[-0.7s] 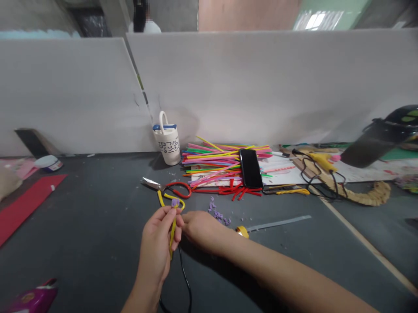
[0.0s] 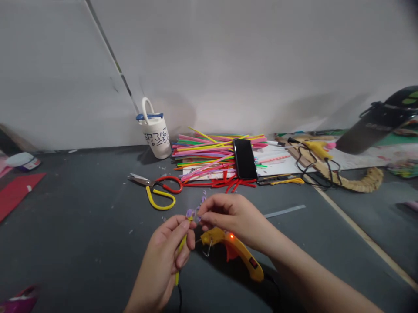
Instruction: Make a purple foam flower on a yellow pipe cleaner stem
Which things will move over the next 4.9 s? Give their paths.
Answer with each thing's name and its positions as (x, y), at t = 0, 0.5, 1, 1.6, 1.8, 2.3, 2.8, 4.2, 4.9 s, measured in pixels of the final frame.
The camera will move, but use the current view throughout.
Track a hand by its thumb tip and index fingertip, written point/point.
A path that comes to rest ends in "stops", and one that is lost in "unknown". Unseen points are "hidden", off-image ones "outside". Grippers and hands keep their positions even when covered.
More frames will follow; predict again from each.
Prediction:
yellow pipe cleaner stem with purple flower: (189, 219) (177, 221) (179, 222) (196, 226) (195, 226) (195, 226) (193, 226) (194, 228) (196, 237)
small purple foam petal: (197, 219) (198, 224) (198, 228) (200, 227) (199, 226) (199, 223) hidden hidden hidden
left hand: (191, 219)/(195, 230) (195, 223)/(192, 231) (198, 224)/(195, 231) (200, 227)/(198, 244) (198, 226)/(198, 249) (200, 227)/(200, 246) (196, 227)/(196, 239) (197, 229)/(196, 239) (193, 238)/(201, 235)
right hand: (202, 218)/(198, 221) (202, 214)/(210, 222) (201, 225)/(202, 230) (205, 223)/(204, 230) (203, 223)/(203, 229) (202, 224)/(202, 229) (204, 228)/(205, 230) (205, 234)/(203, 235) (199, 239)/(197, 234)

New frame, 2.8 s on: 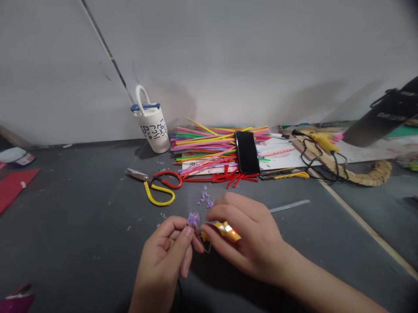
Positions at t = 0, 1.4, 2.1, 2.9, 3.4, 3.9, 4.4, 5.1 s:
yellow pipe cleaner stem with purple flower: (193, 223) (193, 226) (196, 237) (190, 224) (194, 225) (195, 226) (179, 213) (194, 226)
left hand: (196, 224)/(196, 237) (197, 227)/(196, 238) (192, 237)/(201, 234) (191, 229)/(192, 231) (197, 231)/(195, 236) (193, 229)/(195, 237) (179, 215)/(183, 217) (193, 233)/(196, 236)
right hand: (204, 226)/(205, 228) (205, 233)/(203, 234) (199, 239)/(196, 234) (206, 230)/(202, 222) (204, 231)/(200, 230) (221, 208)/(217, 219) (205, 242)/(202, 245) (205, 235)/(198, 236)

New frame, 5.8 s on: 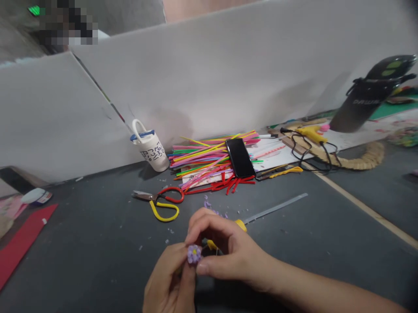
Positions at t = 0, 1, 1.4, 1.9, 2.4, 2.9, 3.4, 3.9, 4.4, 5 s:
yellow hot glue gun: (229, 237) (229, 237) (229, 237) (229, 237) (229, 237) (229, 237) (229, 237) (229, 237) (233, 237) (256, 220)
yellow pipe cleaner stem with purple flower: (194, 255) (193, 237) (194, 238) (194, 239) (195, 237) (195, 239) (196, 239) (198, 239) (189, 226) (187, 229)
left hand: (194, 257)/(196, 255) (198, 242)/(195, 251) (199, 242)/(197, 249) (199, 243)/(196, 249) (200, 243)/(198, 249) (200, 244)/(199, 246) (198, 243)/(197, 244) (200, 242)/(200, 245) (190, 226)/(194, 229) (193, 231)/(188, 236)
right hand: (194, 276)/(189, 246) (204, 242)/(199, 239) (203, 243)/(199, 240) (205, 243)/(197, 238) (204, 243)/(199, 240) (205, 235)/(201, 238) (207, 233)/(205, 231) (206, 232)/(207, 226) (238, 247)/(246, 246) (248, 244)/(245, 246)

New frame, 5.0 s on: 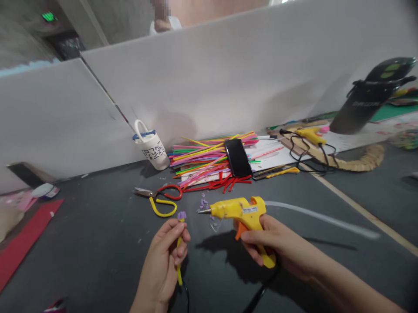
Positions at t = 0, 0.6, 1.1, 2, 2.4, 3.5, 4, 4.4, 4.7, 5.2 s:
yellow hot glue gun: (245, 215) (249, 245) (246, 247) (242, 238) (225, 239) (211, 241) stops
yellow pipe cleaner stem with purple flower: (182, 222) (190, 228) (193, 231) (187, 228) (176, 221) (181, 223) (185, 221) (183, 222) (185, 223) (189, 228)
left hand: (187, 224)/(182, 229) (194, 229)/(190, 236) (195, 232)/(193, 242) (191, 228)/(186, 235) (181, 223)/(178, 230) (183, 224)/(181, 232) (190, 222)/(190, 227) (189, 224)/(188, 230) (190, 225)/(189, 232) (192, 230)/(188, 239)
right hand: (237, 237)/(236, 239) (234, 256)/(241, 267) (232, 256)/(246, 272) (233, 249)/(235, 254) (223, 247)/(237, 261) (195, 207)/(194, 210) (190, 220)/(190, 225) (194, 226)/(191, 232) (195, 223)/(195, 229) (195, 223)/(195, 231)

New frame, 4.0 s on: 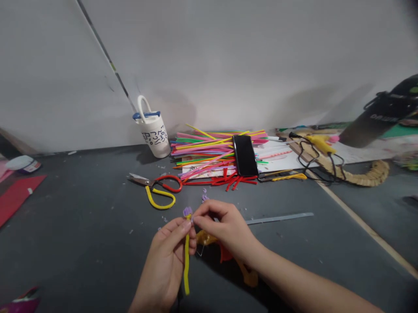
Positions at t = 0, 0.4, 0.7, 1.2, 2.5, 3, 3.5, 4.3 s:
yellow pipe cleaner stem with purple flower: (188, 218) (186, 219) (189, 221) (192, 227) stops
small purple foam petal: (193, 220) (193, 228) (195, 229) (198, 227) (197, 225) (195, 227) hidden hidden
left hand: (194, 220)/(194, 226) (192, 221)/(191, 228) (194, 223)/(192, 231) (196, 229)/(191, 239) (198, 233)/(194, 238) (195, 232)/(190, 240) (196, 233)/(192, 242) (196, 235)/(196, 243)
right hand: (194, 218)/(194, 223) (197, 225)/(194, 231) (200, 223)/(200, 229) (202, 223)/(201, 232) (201, 220)/(202, 231) (198, 224)/(202, 229) (201, 227)/(194, 230) (201, 231)/(196, 230)

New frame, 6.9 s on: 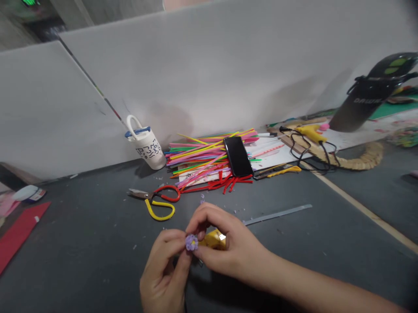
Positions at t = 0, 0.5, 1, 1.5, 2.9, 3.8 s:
yellow hot glue gun: (216, 240) (216, 240) (216, 240) (224, 240) (226, 206) (225, 211)
yellow pipe cleaner stem with purple flower: (191, 243) (192, 248) (193, 245) (180, 228) (199, 241) (201, 251)
left hand: (189, 248)/(194, 247) (192, 251)/(194, 250) (194, 252)/(194, 250) (184, 229)/(185, 232) (207, 246)/(201, 249) (204, 253)/(195, 263)
right hand: (198, 248)/(192, 241) (198, 254)/(193, 247) (196, 252)/(192, 241) (226, 247)/(239, 251) (209, 229)/(207, 218) (213, 232)/(207, 226)

